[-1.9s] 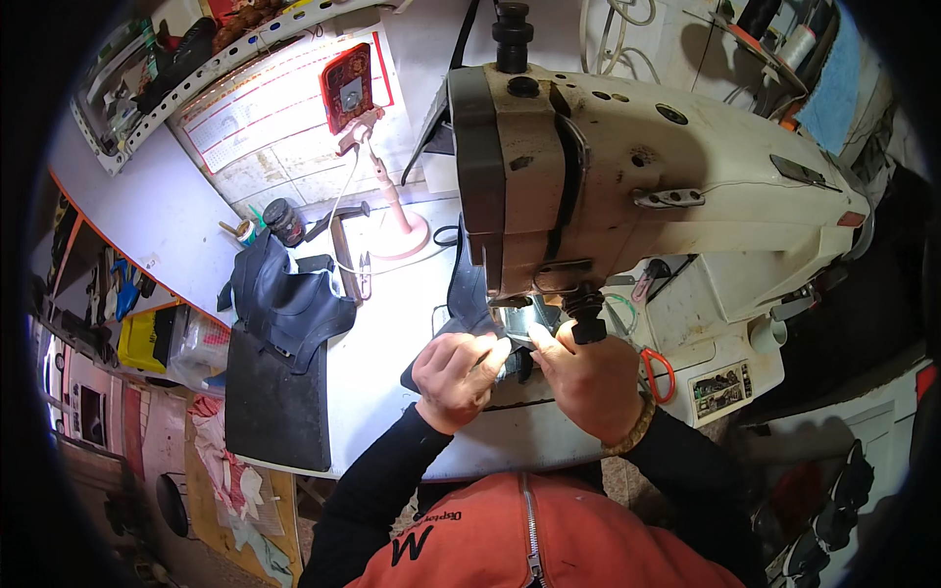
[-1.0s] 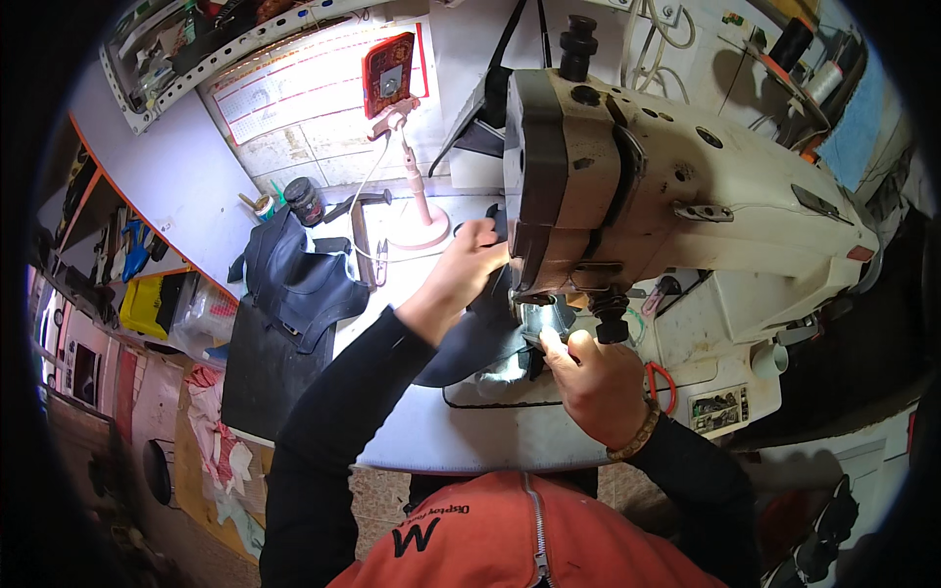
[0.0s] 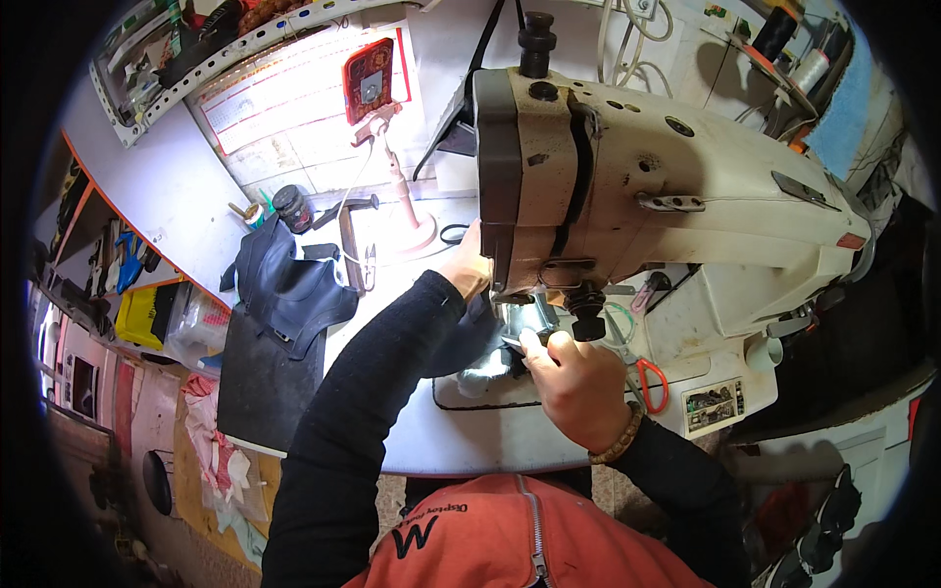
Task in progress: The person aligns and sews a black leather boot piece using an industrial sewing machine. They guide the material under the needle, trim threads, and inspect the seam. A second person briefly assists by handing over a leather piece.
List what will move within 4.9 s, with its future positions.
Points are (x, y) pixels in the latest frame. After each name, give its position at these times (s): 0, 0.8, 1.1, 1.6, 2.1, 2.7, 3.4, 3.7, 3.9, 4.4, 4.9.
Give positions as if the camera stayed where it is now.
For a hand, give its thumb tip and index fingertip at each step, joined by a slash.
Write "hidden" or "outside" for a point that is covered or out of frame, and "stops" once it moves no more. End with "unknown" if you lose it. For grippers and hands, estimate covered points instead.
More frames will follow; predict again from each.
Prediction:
sewing machine handwheel: (864, 256) (864, 256) (864, 256) (864, 256) (864, 256) (864, 256) (866, 230) (869, 244) (865, 231) (867, 231) (868, 223)
left hand: (528, 219)/(537, 217) (515, 218)/(528, 218) (513, 213)/(526, 214) (509, 213)/(522, 215) (503, 202)/(522, 203) (500, 203)/(514, 209) (498, 229)/(492, 240) (499, 236)/(493, 241) (498, 232)/(496, 238) (493, 238)/(488, 238) (490, 234)/(509, 229)
right hand: (539, 366)/(530, 354) (546, 366)/(540, 363) (548, 361)/(544, 360) (548, 357)/(544, 357) (550, 354)/(532, 335) (773, 360)/(776, 330) (868, 204)/(865, 202) (876, 238)/(878, 226) (871, 205)/(869, 200) (875, 210)/(879, 206) (859, 182)/(867, 190)

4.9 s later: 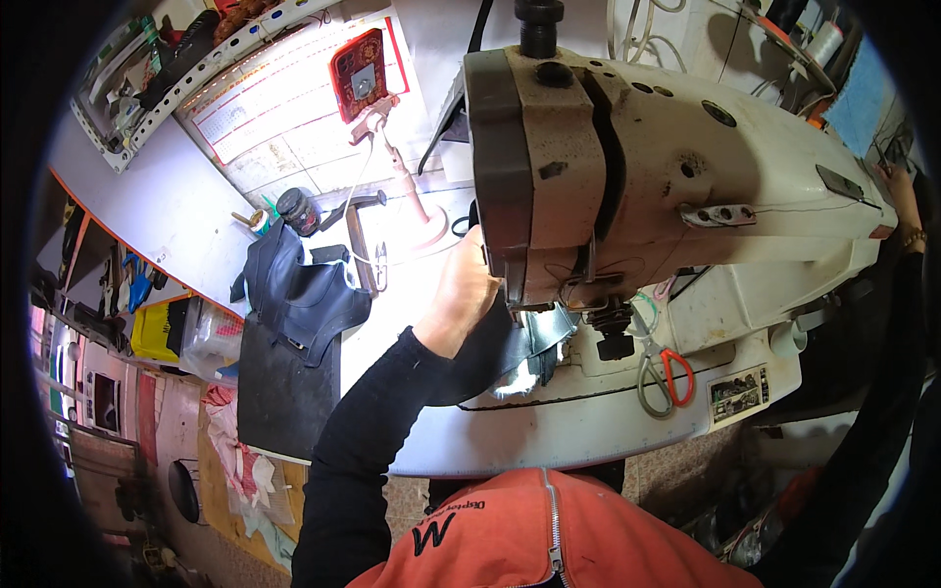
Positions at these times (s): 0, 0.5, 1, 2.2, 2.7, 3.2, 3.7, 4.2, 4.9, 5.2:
black leather boot piece: (497, 344) (506, 349) (512, 351) (514, 352) (496, 335) (496, 335) (501, 328) (502, 345) stops
left hand: (503, 231)/(523, 223) (497, 237)/(516, 224) (516, 272)/(515, 238) (509, 277)/(510, 266) (527, 379)/(528, 340) (553, 403)/(571, 378) (558, 380)/(551, 369) (554, 407)/(556, 402) (467, 311)/(468, 291) (515, 279)/(515, 262)
right hand: (878, 160)/(886, 168) (895, 187)/(890, 172) (894, 191)/(890, 180) (894, 188)/(890, 175) (892, 185)/(890, 173) (891, 185)/(891, 176) (891, 184)/(889, 174) (891, 189)/(887, 171) (891, 195)/(887, 176) (896, 211)/(895, 197)

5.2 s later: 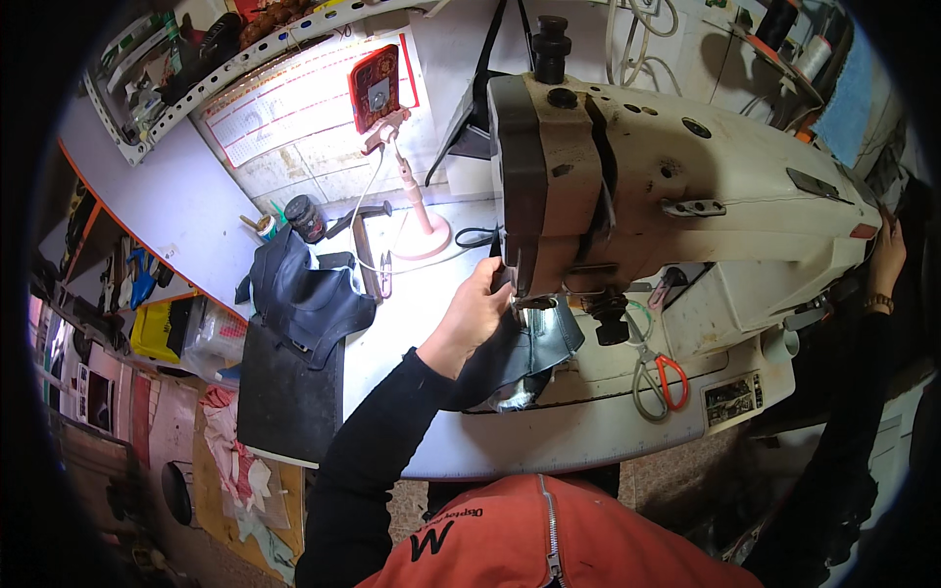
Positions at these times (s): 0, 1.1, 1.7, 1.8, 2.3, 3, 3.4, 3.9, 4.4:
black leather boot piece: (510, 344) (518, 354) (518, 355) (518, 355) (514, 354) (516, 327) (518, 331) (507, 337) (511, 316)
small metal thread snips: hidden hidden hidden hidden hidden (618, 359) (560, 378) stops
sewing machine handwheel: (876, 223) (878, 243) (876, 249) (875, 249) (877, 239) (873, 248) stops
left hand: (516, 285)/(517, 269) (505, 295)/(498, 280) (507, 298)/(499, 283) (507, 298)/(500, 283) (507, 296)/(498, 281) (521, 364)/(524, 343) (513, 376)/(517, 359) (538, 400)/(516, 358) (523, 369)/(538, 369)
right hand: (885, 216)/(884, 202) (882, 252)/(877, 247) (873, 269)/(862, 264) (869, 270)/(858, 263) (885, 229)/(885, 222) (602, 374)/(623, 345) (558, 390)/(579, 374) stops

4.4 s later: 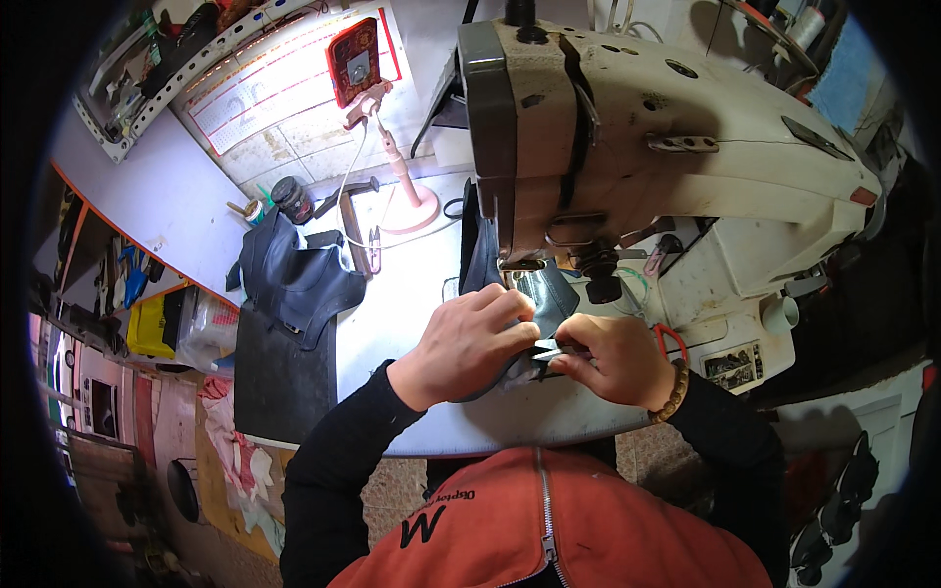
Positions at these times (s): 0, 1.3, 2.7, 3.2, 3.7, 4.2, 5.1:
black leather boot piece: (500, 282) (502, 281) (497, 302) (497, 302) (499, 298) (492, 295) (503, 300)
small metal thread snips: (553, 350) (547, 343) (550, 307) (545, 308) (556, 305) (526, 323) (569, 318)
left hand: (514, 338)/(530, 337) (520, 330)/(523, 329) (506, 346)/(498, 350) (503, 348)/(497, 349) (504, 332)/(497, 317) (525, 335)/(516, 321) (505, 311)/(496, 312)
right hand: (550, 364)/(571, 345) (545, 361)/(565, 346) (552, 323)/(568, 303) (550, 324)/(566, 307) (551, 321)/(573, 297) (529, 345)/(547, 314) (562, 338)/(584, 317)

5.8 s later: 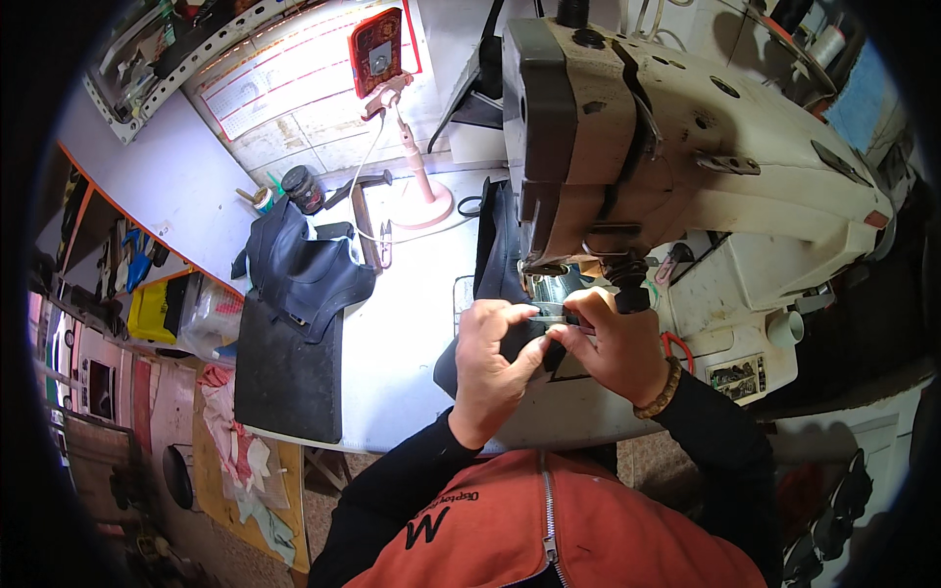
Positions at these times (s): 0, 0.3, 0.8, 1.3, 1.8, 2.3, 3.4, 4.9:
black leather boot piece: (507, 294) (509, 292) (513, 311) (505, 325) (505, 300) (523, 300) (504, 300) (503, 280)
small metal thread snips: (553, 319) (562, 319) (568, 312) (572, 353) (607, 347) (595, 322) (554, 372) (559, 362)
left hand: (538, 340)/(527, 317) (547, 333)/(541, 328) (493, 345)/(486, 341) (497, 255)/(495, 256) (551, 372)/(536, 325) (522, 356)/(535, 324) (509, 369)/(516, 348) (522, 324)/(521, 303)
right hand: (552, 332)/(570, 307) (557, 340)/(576, 314) (564, 335)/(585, 307) (574, 342)/(555, 309) (584, 349)/(592, 328) (560, 323)/(568, 337) (549, 351)/(527, 323) (548, 359)/(538, 337)

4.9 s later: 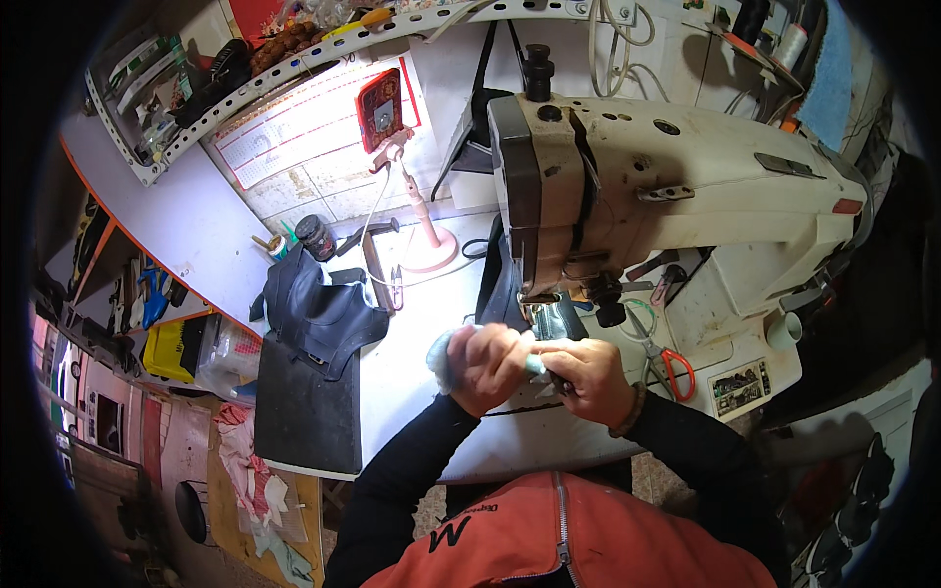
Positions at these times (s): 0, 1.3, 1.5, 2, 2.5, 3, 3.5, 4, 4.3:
small metal thread snips: (560, 382) hidden hidden hidden (562, 372) (576, 338) hidden hidden hidden
left hand: (525, 351)/(522, 332) (527, 365)/(542, 347) (527, 364)/(541, 345) (523, 362)/(541, 345) (520, 363)/(539, 349) (521, 357)/(541, 345) (533, 359)/(547, 342) (530, 359)/(546, 343) (527, 361)/(539, 349)
right hand: (550, 380)/(539, 361) (577, 347)/(559, 333) (575, 349)/(556, 336) (567, 351)/(567, 347) (570, 360)/(559, 348) (574, 352)/(582, 328) (573, 336)/(563, 321) (579, 340)/(560, 325) (578, 343)/(560, 328)

